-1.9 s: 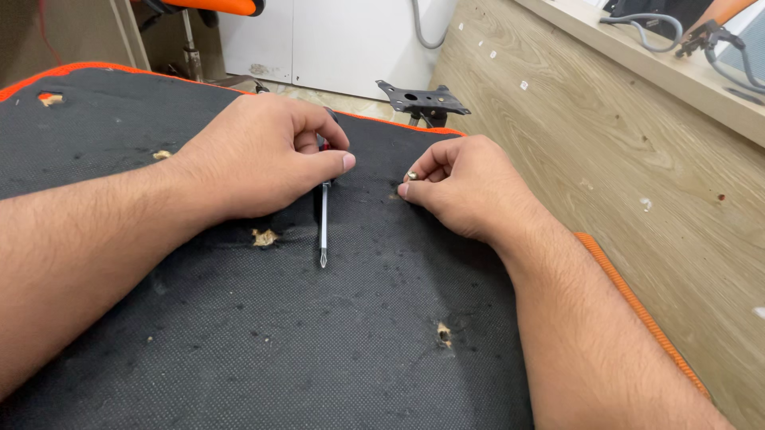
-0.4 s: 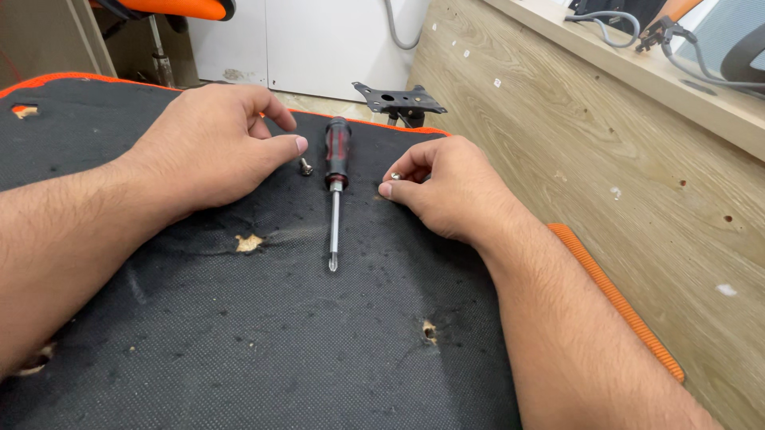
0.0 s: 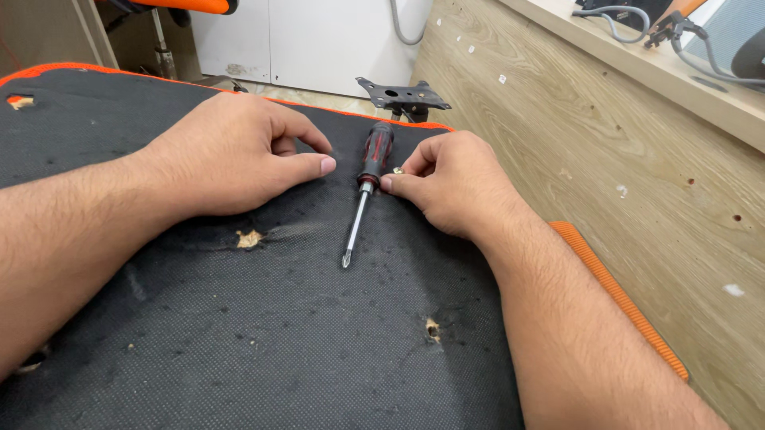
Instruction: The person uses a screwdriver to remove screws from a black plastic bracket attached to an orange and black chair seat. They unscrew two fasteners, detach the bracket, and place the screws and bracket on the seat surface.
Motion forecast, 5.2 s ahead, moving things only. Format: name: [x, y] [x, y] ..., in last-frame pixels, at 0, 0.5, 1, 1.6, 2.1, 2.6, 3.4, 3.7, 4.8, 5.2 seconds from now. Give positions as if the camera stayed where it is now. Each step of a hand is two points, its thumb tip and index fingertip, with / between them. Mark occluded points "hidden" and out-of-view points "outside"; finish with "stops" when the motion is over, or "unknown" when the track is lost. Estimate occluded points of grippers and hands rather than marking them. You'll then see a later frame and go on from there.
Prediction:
silver screw: [398, 172] [396, 174] [393, 185] stops
left hand: [331, 169]/[317, 154] [326, 169]/[307, 153] [325, 161]/[308, 152] [326, 157]/[307, 136] [325, 159]/[306, 139] [318, 157]/[304, 141] [321, 157]/[304, 144] stops
right hand: [389, 188]/[409, 192] [388, 188]/[402, 189] [393, 178]/[395, 175] [396, 175]/[403, 183] [390, 171]/[400, 179] stops

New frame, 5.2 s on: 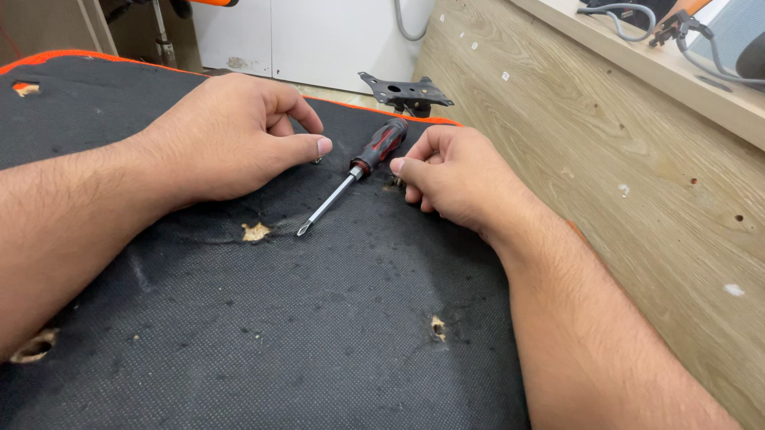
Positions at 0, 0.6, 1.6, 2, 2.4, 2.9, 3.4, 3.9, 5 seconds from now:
left hand: [325, 148]/[308, 138] [325, 149]/[308, 139] [325, 149]/[308, 139] [323, 150]/[305, 141] [320, 148]/[303, 136] [276, 93]/[247, 59] [283, 104]/[258, 73] [290, 117]/[274, 94] [290, 123]/[279, 125]
right hand: [394, 166]/[406, 176] [400, 168]/[409, 179] [409, 165]/[413, 188] [396, 159]/[411, 184] [396, 151]/[412, 186] [384, 168]/[403, 187] [387, 165]/[411, 190] [387, 165]/[404, 180] [381, 164]/[400, 179]

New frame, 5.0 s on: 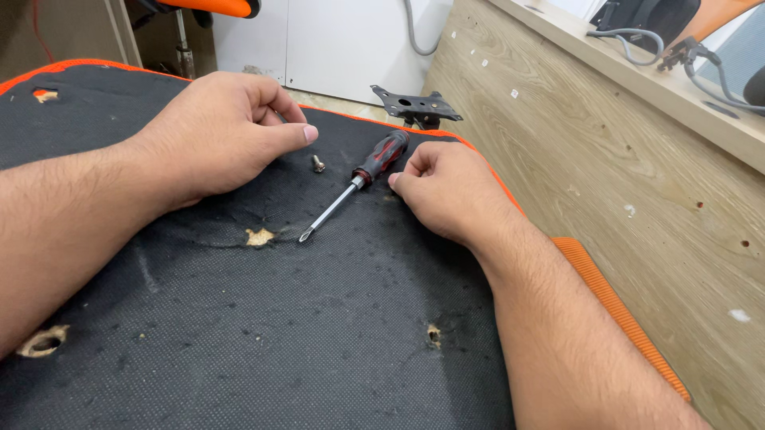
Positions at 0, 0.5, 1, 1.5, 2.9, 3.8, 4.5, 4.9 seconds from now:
left hand: [307, 138]/[296, 139] [308, 140]/[297, 139] [307, 143]/[296, 140] [307, 142]/[294, 136] [318, 147]/[297, 150] stops
right hand: [392, 180]/[409, 195] [394, 175]/[411, 199] [393, 180]/[413, 199] [396, 178]/[411, 199] [395, 182]/[418, 206] [406, 185]/[417, 204] [409, 184]/[420, 197] [416, 188]/[419, 199]

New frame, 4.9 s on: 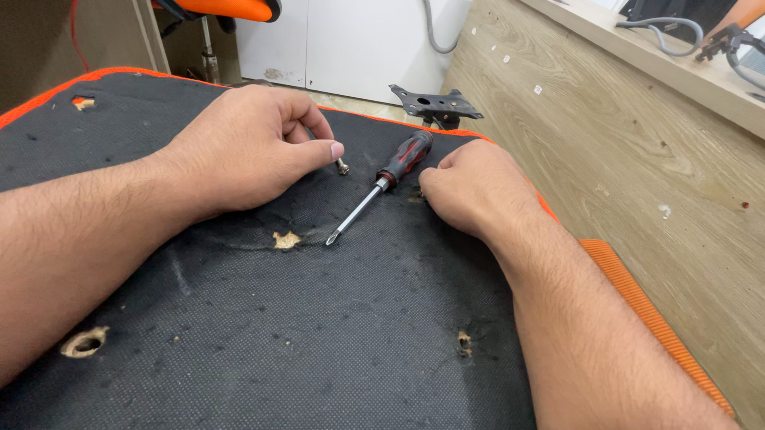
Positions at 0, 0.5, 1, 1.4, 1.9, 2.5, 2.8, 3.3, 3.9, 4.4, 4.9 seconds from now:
right hand: [436, 188]/[438, 199] [424, 191]/[440, 203] [430, 189]/[439, 204] [428, 188]/[436, 200] [426, 186]/[439, 199] [421, 191]/[437, 203] [423, 190]/[435, 198] [423, 188]/[432, 202] [418, 199]/[433, 206] stops

